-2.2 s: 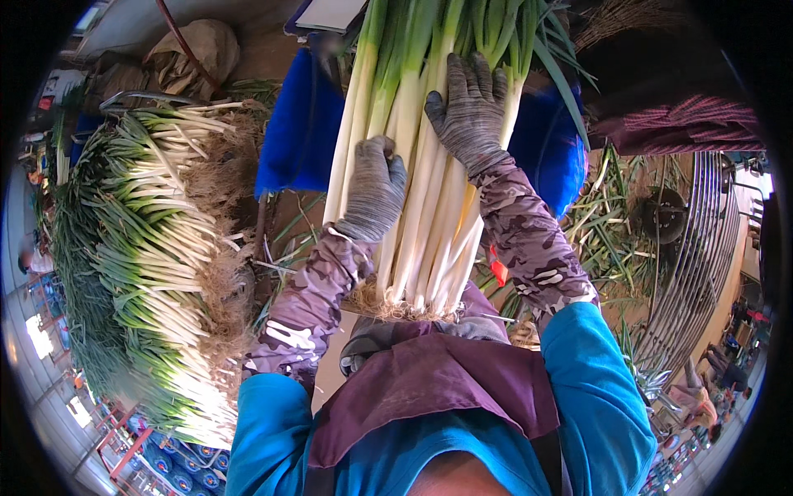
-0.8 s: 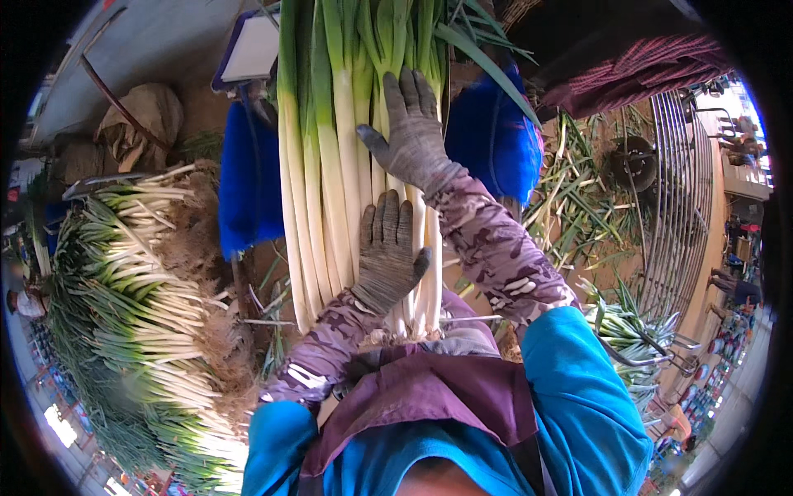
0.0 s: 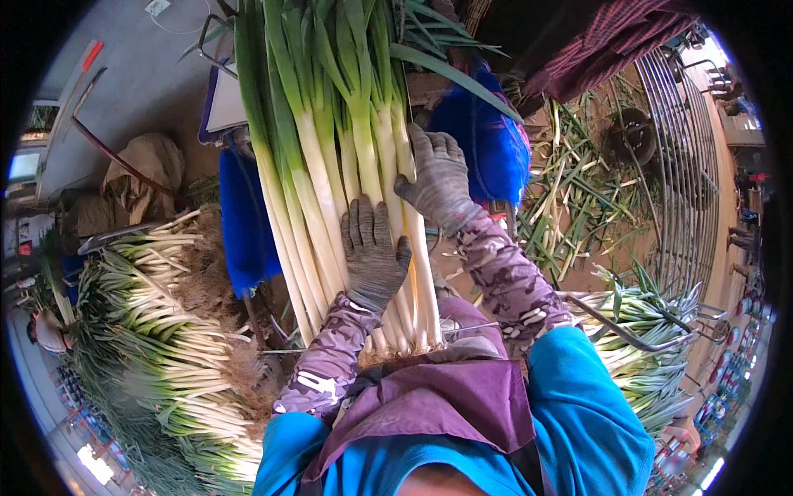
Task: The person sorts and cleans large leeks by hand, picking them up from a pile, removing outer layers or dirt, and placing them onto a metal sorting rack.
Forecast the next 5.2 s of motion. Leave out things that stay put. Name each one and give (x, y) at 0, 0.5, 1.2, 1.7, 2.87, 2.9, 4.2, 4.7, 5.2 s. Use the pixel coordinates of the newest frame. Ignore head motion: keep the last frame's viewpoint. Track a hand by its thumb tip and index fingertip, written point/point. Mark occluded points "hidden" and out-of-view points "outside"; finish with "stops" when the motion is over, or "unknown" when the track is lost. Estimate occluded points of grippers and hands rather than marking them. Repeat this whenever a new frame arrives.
left hand: (403, 237)/(381, 202) (401, 242)/(389, 209) (416, 249)/(407, 215) (416, 256)/(420, 218) (355, 218)/(322, 184) (354, 217)/(317, 185) (504, 363)/(511, 352) (549, 412)/(559, 398) (568, 415)/(570, 402)
right hand: (401, 177)/(413, 128) (387, 81)/(381, 48) (326, 79)/(343, 41) (334, 64)/(381, 35) (300, 82)/(300, 37) (295, 100)/(296, 53) (564, 432)/(564, 430) (565, 410)/(568, 410) (568, 431)/(573, 432)

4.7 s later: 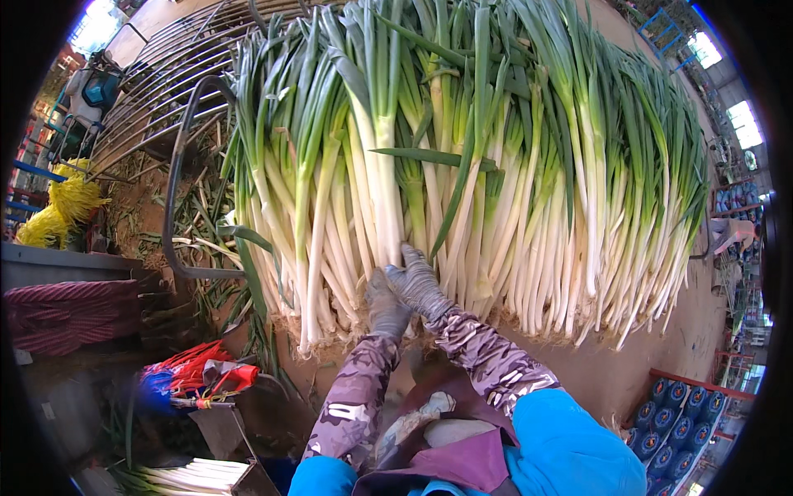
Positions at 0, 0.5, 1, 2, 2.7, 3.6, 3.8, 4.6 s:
bunch of large leeks: (385, 186) (336, 206) (347, 247) (335, 256) (355, 251) (330, 247) (331, 254) (273, 434)
left hand: (402, 287)/(382, 270) (362, 297)/(353, 283) (390, 334)/(382, 323) (369, 349)/(369, 330) (369, 352)/(390, 337) (346, 351)/(339, 342) (374, 372)/(361, 359) outside/(291, 473)
right hand: (389, 268)/(404, 246) (438, 244)/(452, 221) (427, 262)/(442, 254) (403, 271)/(419, 245) (366, 279)/(383, 260) (353, 297)/(346, 292) (351, 314)/(349, 314) (294, 424)/(279, 401)

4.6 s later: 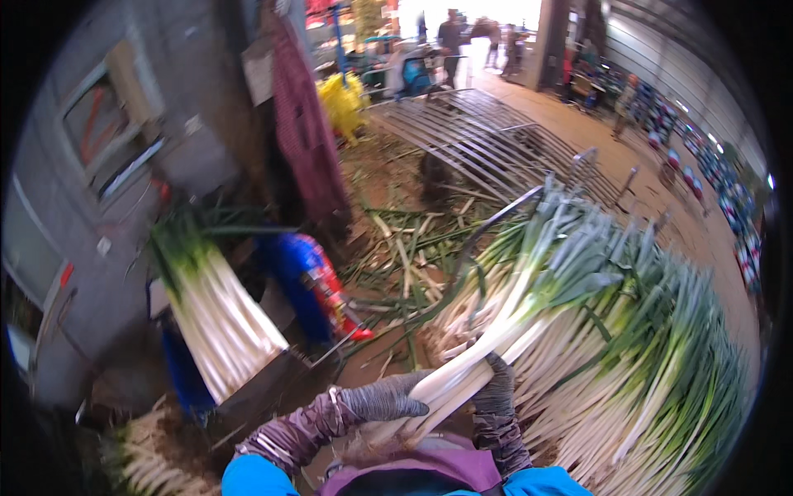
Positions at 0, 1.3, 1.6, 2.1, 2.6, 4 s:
bunch of large leeks: (489, 341) (184, 237) (211, 286) (210, 297) (220, 290) (208, 286)
left hand: (431, 408)/(445, 374) (191, 281)/(188, 278) (232, 352)/(235, 350) (217, 325)/(218, 329) (229, 310)/(227, 312) (229, 323)/(214, 310)
right hand: (492, 352)/(487, 339) (186, 247)/(185, 246) (244, 310)/(244, 311) (257, 323)/(262, 318) (249, 304)/(264, 306) (221, 300)/(217, 295)

